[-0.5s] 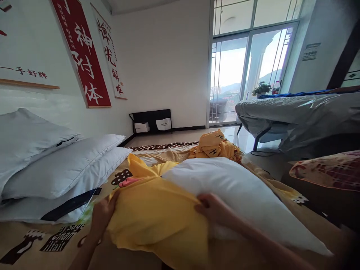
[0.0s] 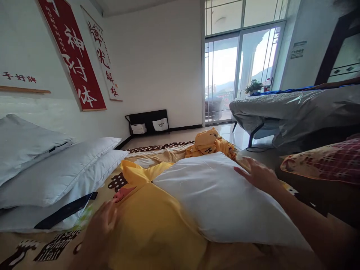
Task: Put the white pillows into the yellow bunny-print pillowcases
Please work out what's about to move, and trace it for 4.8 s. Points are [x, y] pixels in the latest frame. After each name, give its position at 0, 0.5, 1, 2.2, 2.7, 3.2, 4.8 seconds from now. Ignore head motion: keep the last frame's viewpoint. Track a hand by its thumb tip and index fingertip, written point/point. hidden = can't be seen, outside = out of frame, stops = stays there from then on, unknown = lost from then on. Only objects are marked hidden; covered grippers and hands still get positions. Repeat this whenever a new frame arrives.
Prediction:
white pillow: [225, 199] [220, 211] [216, 207] [202, 193] [199, 208] [196, 207] [196, 174]
yellow bunny-print pillowcase: [152, 221] [121, 212] [121, 212] [125, 173] [112, 178] [116, 177] [126, 183]
left hand: [116, 210]/[118, 200] [191, 204]/[187, 192] [190, 218]/[188, 207] [160, 177]/[164, 176] [156, 173]/[158, 172] [172, 171]/[174, 169] [173, 190]/[168, 189]
right hand: [233, 169]/[239, 162] [243, 188]/[241, 193] [191, 171]/[192, 163] [181, 182]/[175, 169] [181, 192]/[175, 170] [181, 171]/[182, 169] [178, 177]/[171, 173]

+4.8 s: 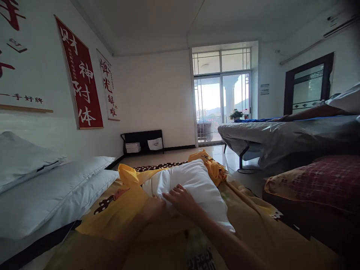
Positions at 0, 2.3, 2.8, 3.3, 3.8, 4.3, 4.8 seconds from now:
white pillow: [186, 194] [163, 239] outside outside outside outside [172, 225]
yellow bunny-print pillowcase: [121, 204] [153, 189] [158, 187] [152, 212] [156, 217] [166, 235] [159, 188]
left hand: [166, 213]/[161, 213] [139, 198]/[140, 193] [146, 184]/[146, 191] [128, 244]/[133, 228] [69, 254]/[78, 256] outside [140, 226]/[142, 232]

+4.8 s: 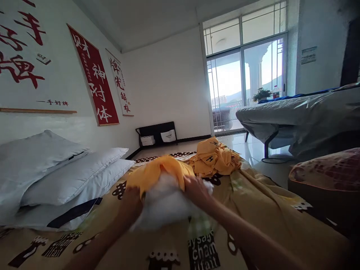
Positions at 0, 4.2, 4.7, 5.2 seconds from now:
white pillow: [166, 201] hidden hidden [177, 185]
yellow bunny-print pillowcase: [159, 171] [171, 171] stops

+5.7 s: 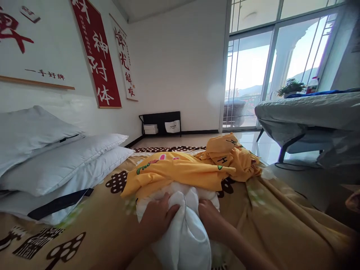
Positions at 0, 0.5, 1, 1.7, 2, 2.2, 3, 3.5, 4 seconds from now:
white pillow: [180, 224] [180, 222] [180, 227] [179, 226] [177, 225] [176, 226] [181, 224] [173, 216] [178, 209]
yellow bunny-print pillowcase: [174, 173] [174, 173] [174, 173] [174, 173] [174, 173] [174, 173] [175, 170] [170, 167] [170, 169]
left hand: [178, 204]/[174, 206] [174, 201]/[175, 205] [176, 197]/[175, 205] [179, 192]/[181, 195] unknown
right hand: [193, 220]/[194, 222] [198, 207]/[190, 204] [184, 213]/[191, 223] [193, 221]/[190, 201] [177, 252]/[170, 214] [183, 240]/[169, 207] [187, 224]/[171, 203] [176, 213]/[155, 197] [185, 191]/[172, 182]

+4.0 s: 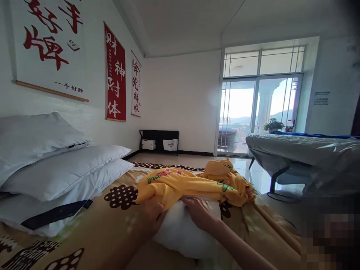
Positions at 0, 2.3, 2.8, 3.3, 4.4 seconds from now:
white pillow: [186, 225] [190, 229] [196, 232] [176, 230] [163, 226]
yellow bunny-print pillowcase: [177, 185] [174, 192] [176, 192] [166, 188] [147, 185]
left hand: [162, 212]/[162, 215] [170, 237]/[169, 226] [179, 231]/[176, 220] [172, 198]/[175, 192] [119, 174]/[116, 175]
right hand: [192, 207]/[179, 198] [181, 221]/[174, 215] [218, 238]/[208, 218] [179, 239]/[170, 228] [148, 266]/[143, 264]

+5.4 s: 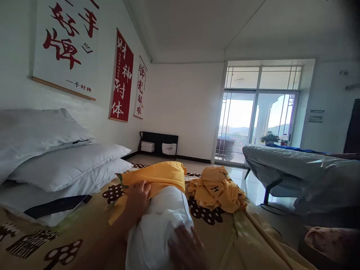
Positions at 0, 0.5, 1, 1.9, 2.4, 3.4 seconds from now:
white pillow: [160, 225] [148, 213] [156, 203] [205, 196] [187, 206] [165, 215]
yellow bunny-print pillowcase: [152, 180] [141, 178] [129, 179] [165, 172] [214, 199] [206, 198]
left hand: [148, 194]/[148, 189] [145, 195]/[138, 201] [147, 192]/[142, 205] [168, 207]/[163, 233] [167, 192]/[165, 203] [148, 181]/[148, 188]
right hand: [174, 247]/[169, 242] [144, 225]/[140, 207] [145, 191]/[141, 187] [164, 227]/[157, 210] [161, 222]/[154, 197] [146, 225]/[145, 198]

